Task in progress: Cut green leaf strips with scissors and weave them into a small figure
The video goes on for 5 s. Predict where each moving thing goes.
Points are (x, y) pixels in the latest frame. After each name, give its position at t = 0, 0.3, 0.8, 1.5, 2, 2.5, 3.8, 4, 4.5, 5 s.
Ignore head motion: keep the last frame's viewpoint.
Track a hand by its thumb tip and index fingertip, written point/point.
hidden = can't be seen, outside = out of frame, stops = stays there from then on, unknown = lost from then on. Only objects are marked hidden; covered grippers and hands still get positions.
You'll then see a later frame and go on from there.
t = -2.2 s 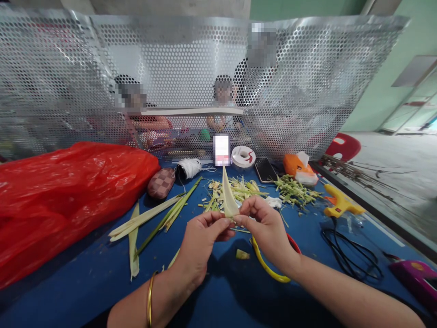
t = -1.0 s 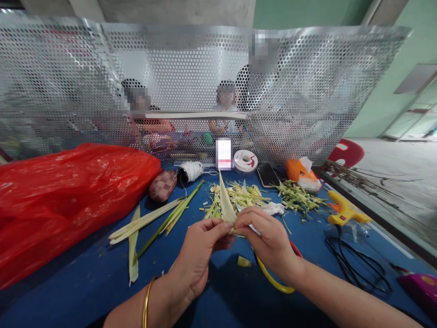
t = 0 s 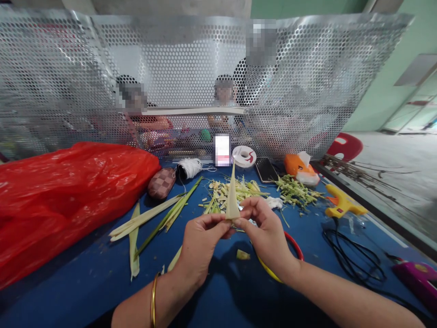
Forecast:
pale green leaf strip: (232, 200) (232, 202) (226, 199) (226, 202) (230, 200) (235, 202) (240, 207) (247, 209) (239, 207) (240, 206)
right hand: (236, 217)/(242, 208) (235, 217)/(241, 208) (236, 217)/(234, 214) (236, 218)/(234, 227) (235, 219)/(236, 225) (231, 220)/(238, 208) (229, 217)/(231, 216) (231, 220)/(232, 219) stops

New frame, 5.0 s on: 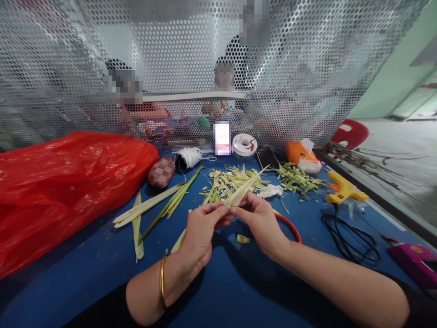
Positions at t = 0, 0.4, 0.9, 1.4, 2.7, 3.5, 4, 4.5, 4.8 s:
pale green leaf strip: (240, 193) (229, 187) (229, 185) (220, 180) (233, 192) (231, 194) (223, 205) (231, 208) (235, 217)
scissors with red and yellow handles: (269, 230) (269, 230) (266, 218) (282, 225) (271, 241) (269, 238) (268, 237) (273, 208) (270, 211)
left hand: (232, 205)/(230, 205) (224, 199)/(220, 200) (222, 198)/(219, 198) (217, 192)/(214, 193) (227, 206)/(222, 204) (227, 205)/(223, 204) (226, 204)/(222, 204) (230, 204)/(225, 204) (238, 214)/(230, 212)
right hand: (228, 208)/(231, 205) (245, 219)/(245, 212) (284, 231)/(266, 204) (275, 240)/(260, 208) (256, 248)/(247, 228) (255, 244)/(249, 238) (254, 244)/(249, 236) (274, 214)/(271, 201) (274, 215)/(268, 202)

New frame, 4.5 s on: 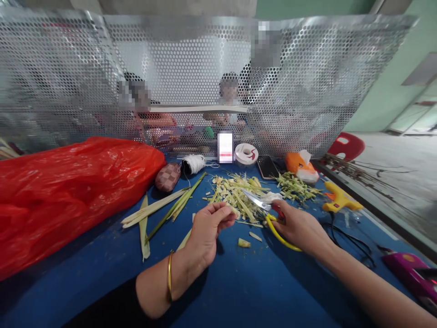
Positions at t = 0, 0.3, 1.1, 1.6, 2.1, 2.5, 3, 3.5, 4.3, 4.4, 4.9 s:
pale green leaf strip: (234, 211) (238, 218) (229, 249) (235, 250) (234, 250) (236, 253) (268, 206) (266, 210) (262, 210) (260, 215) (253, 215)
small green woven leaf figure: hidden hidden (208, 220) (208, 220) (208, 220) (208, 220) (208, 220) (212, 210) (222, 227) (226, 239) (226, 239)
left hand: (233, 207)/(228, 207) (241, 216)/(233, 214) (232, 250)/(228, 249) (236, 249)/(234, 249) (234, 248)/(236, 253) (235, 250)/(236, 254) (202, 216)/(203, 215) (213, 213)/(212, 211) (220, 223)/(221, 223) (214, 222)/(218, 218) (181, 173)/(181, 170)
right hand: (274, 220)/(271, 207) (274, 221)/(268, 208) (229, 254)/(228, 247) (237, 250)/(238, 256) (235, 255)/(234, 252) (236, 254)/(238, 259) (266, 209)/(267, 210) (262, 210)/(263, 212) (262, 213)/(262, 213) (258, 216)/(259, 217) (253, 217)/(252, 219)

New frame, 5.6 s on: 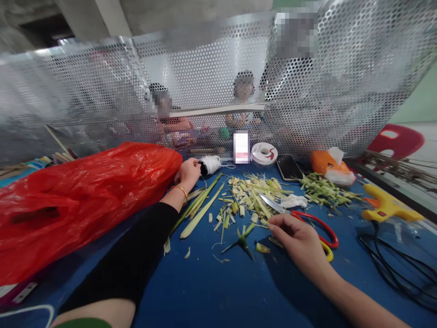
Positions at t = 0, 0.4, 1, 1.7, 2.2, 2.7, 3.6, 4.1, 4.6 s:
pale green leaf strip: (268, 223) (266, 224) (265, 225) (261, 231) (261, 229) (262, 236) (242, 233) (235, 229) (228, 229)
length of white string: (204, 179) (203, 171) (199, 176) (196, 155) (212, 133) (212, 182) (219, 201) (218, 205) (212, 206)
left hand: (201, 163)/(199, 161) (201, 162)/(201, 161) (198, 165)/(195, 164) (189, 145)/(192, 147) (215, 117)/(217, 119) (213, 175)/(212, 182) (241, 236)/(241, 227) (240, 234)/(241, 233) (230, 227)/(230, 233)
right hand: (268, 224)/(267, 227) (267, 224)/(265, 228) (267, 226)/(266, 230) (264, 232)/(263, 237) (265, 230)/(264, 235) (267, 237)/(268, 244) (247, 235)/(246, 236) (237, 232)/(238, 235) (279, 229)/(277, 222)

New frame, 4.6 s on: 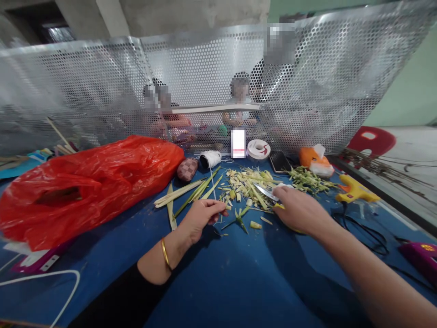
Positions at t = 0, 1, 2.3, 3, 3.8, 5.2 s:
pale green leaf strip: (227, 207) (186, 180) (180, 179) (205, 187) (205, 190) (209, 194)
scissors with red and yellow handles: (282, 202) (245, 214) (259, 200) (299, 221) stops
length of white string: (214, 190) (187, 211) (185, 213) (214, 210) (218, 193) (222, 199)
left hand: (229, 204)/(229, 210) (185, 182)/(186, 181) (179, 181)/(181, 180) (204, 190)/(209, 190) (202, 190)/(205, 188) (207, 194)/(210, 195)
right hand: (268, 208)/(267, 203) (239, 216)/(237, 215) (250, 203)/(250, 194) (225, 223)/(222, 223) (225, 201)/(226, 205) (229, 198)/(230, 200)

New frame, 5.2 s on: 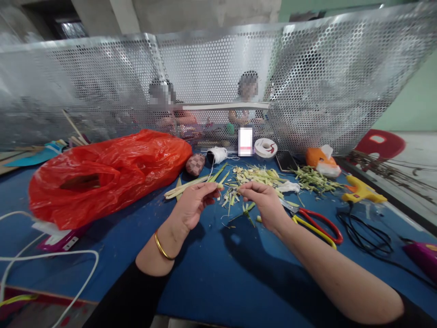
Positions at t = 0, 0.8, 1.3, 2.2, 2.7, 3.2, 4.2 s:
pale green leaf strip: (220, 186) (162, 163) (189, 178) (260, 206) (259, 212) (259, 217) (261, 213)
length of white string: (229, 193) (181, 184) (196, 201) (188, 214) stops
thin white thread strand: hidden hidden hidden (279, 232) (269, 226) (269, 227) (265, 227)
left hand: (218, 185)/(221, 187) (159, 165)/(160, 163) (189, 178)/(192, 180) (260, 205)/(261, 207) (260, 211)/(264, 214) (258, 216)/(258, 219) (247, 207)/(251, 208)
right hand: (240, 190)/(240, 192) (217, 184)/(216, 186) (206, 187)/(201, 180) (272, 209)/(267, 204) (263, 213)/(256, 213) (260, 216)/(260, 219) (268, 211)/(264, 215)

